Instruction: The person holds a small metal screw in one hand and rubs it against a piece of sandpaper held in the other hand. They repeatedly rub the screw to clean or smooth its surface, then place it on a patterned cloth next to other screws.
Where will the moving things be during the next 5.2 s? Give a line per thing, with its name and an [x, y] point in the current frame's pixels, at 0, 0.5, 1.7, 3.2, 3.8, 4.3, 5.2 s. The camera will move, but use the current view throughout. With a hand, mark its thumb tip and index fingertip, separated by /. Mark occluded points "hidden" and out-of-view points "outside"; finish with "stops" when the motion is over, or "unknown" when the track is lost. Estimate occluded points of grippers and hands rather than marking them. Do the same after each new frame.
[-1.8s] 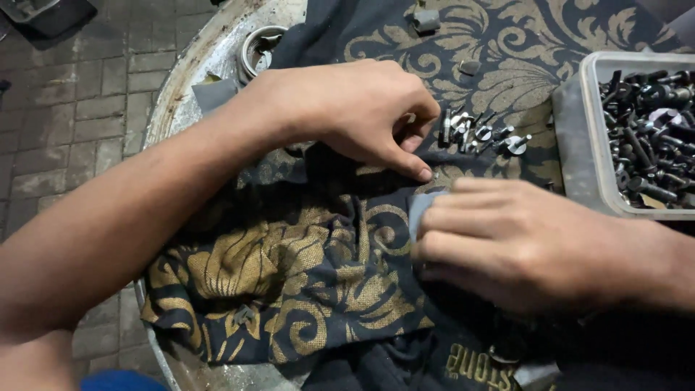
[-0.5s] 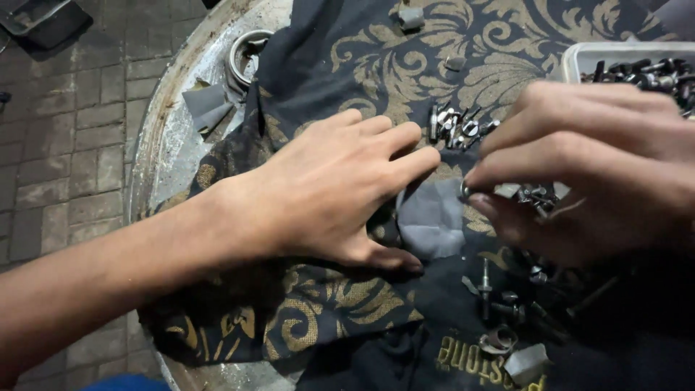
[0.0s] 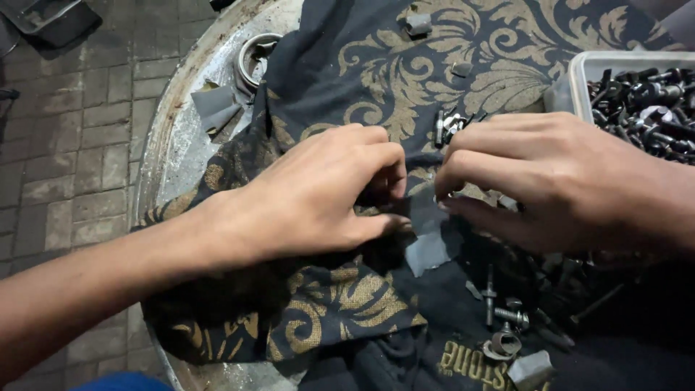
gray sandpaper piece: [426, 234] [406, 221] [400, 227] [407, 229] [413, 233] stops
left hand: [398, 225]/[390, 200] [395, 191]/[392, 190] [387, 207]/[388, 188] [393, 219]/[374, 208] [398, 224]/[387, 218] [393, 226]/[392, 199] [387, 231]/[397, 201]
right hand: [445, 200]/[449, 192] [432, 199]/[442, 183] [431, 231]/[419, 226] [430, 205]/[431, 198] [434, 206]/[428, 192] [430, 205]/[431, 192] [429, 220]/[436, 203]

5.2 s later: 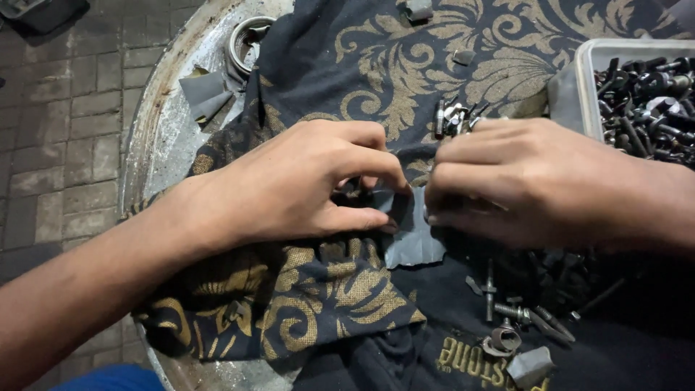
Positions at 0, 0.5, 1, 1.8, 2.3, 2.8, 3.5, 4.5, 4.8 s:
left hand: [388, 226]/[398, 196] [386, 226]/[397, 196] [388, 224]/[398, 195] [388, 226]/[401, 197] [394, 230]/[404, 196] [393, 229]/[384, 192] stops
right hand: [431, 215]/[439, 198] [432, 204]/[437, 194] [433, 211]/[435, 191] [434, 223]/[442, 211] [440, 238]/[444, 223] [430, 225]/[434, 211] [430, 207]/[437, 200] [432, 204]/[441, 191] [430, 200]/[449, 187]

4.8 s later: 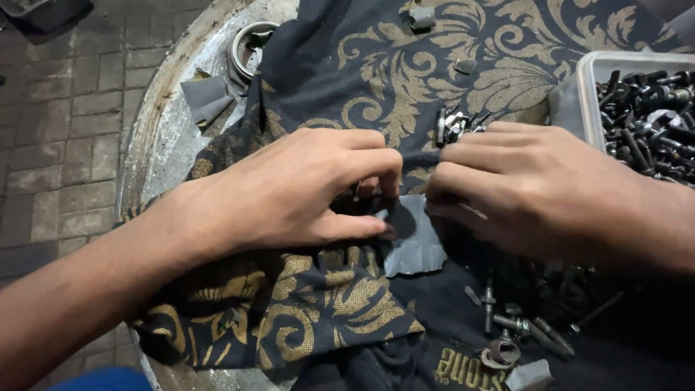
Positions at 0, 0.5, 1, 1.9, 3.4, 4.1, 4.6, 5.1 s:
gray sandpaper piece: [412, 237] [412, 238] [412, 237] [410, 239] [410, 238] [398, 239] [409, 241] [411, 244]
left hand: [387, 234]/[382, 201] [387, 236]/[382, 200] [384, 233]/[379, 198] [388, 235]/[380, 203] [383, 233]/[369, 201] [383, 233]/[373, 200] [386, 231]/[376, 194] [387, 224]/[388, 182]
right hand: [430, 209]/[449, 196] [434, 206]/[448, 196] [435, 213]/[432, 200] [432, 214]/[438, 216] [421, 202]/[427, 189] [420, 235]/[427, 231] [429, 210]/[429, 204] [428, 213]/[431, 201]

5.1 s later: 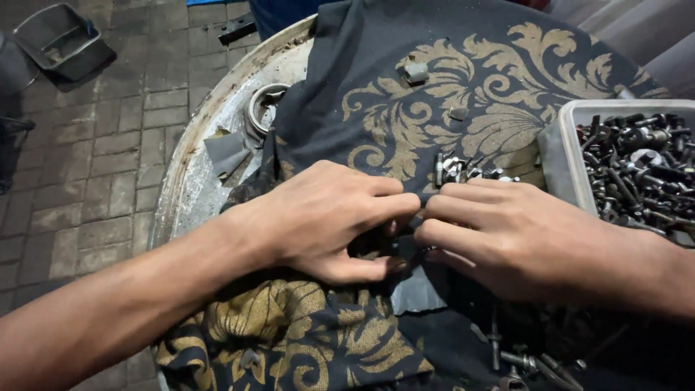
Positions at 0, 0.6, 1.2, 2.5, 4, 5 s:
left hand: [393, 264]/[393, 224] [398, 269]/[399, 228] [388, 282]/[384, 234] [385, 262]/[363, 223] [392, 263]/[370, 223] [382, 257]/[369, 223]
right hand: [431, 252]/[433, 241] [422, 256]/[429, 238] [419, 248]/[431, 241] [415, 248]/[419, 239] [417, 266]/[415, 257] [411, 247]/[414, 235]

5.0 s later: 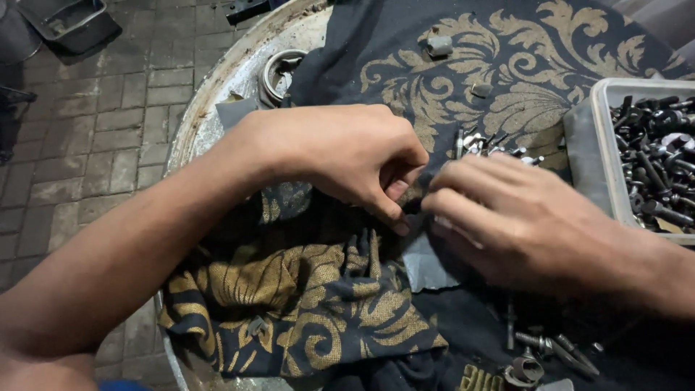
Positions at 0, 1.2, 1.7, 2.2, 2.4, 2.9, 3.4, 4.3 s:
right hand: [430, 221]/[433, 209] [435, 235]/[431, 227] [434, 225]/[434, 212] [438, 246]/[426, 233] [435, 237]/[431, 226] [434, 222]/[438, 207] [443, 233]/[430, 220] [438, 216]/[440, 206]

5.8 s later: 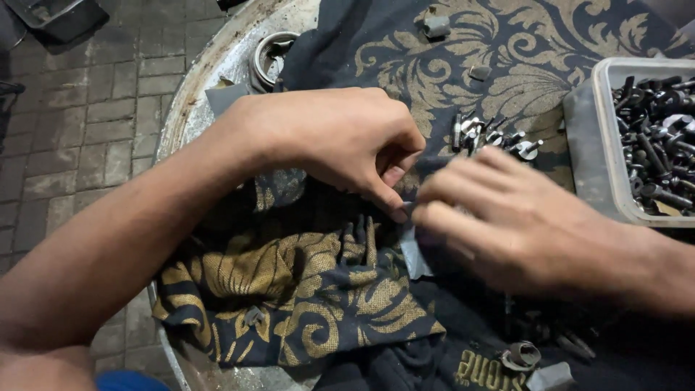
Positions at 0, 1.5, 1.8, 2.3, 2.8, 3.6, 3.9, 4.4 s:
left hand: [397, 219]/[380, 182] [397, 219]/[380, 182] [397, 219]/[380, 180] [398, 218]/[381, 183] [394, 214]/[381, 178] [395, 206]/[378, 176] [396, 212]/[381, 182] [391, 195]/[377, 181]
right hand: [435, 229]/[420, 220] [432, 226]/[422, 210] [443, 220]/[427, 203] [434, 237]/[430, 230] [429, 245]/[418, 221] [439, 224]/[414, 211] [430, 221]/[423, 212] [438, 240]/[422, 229]

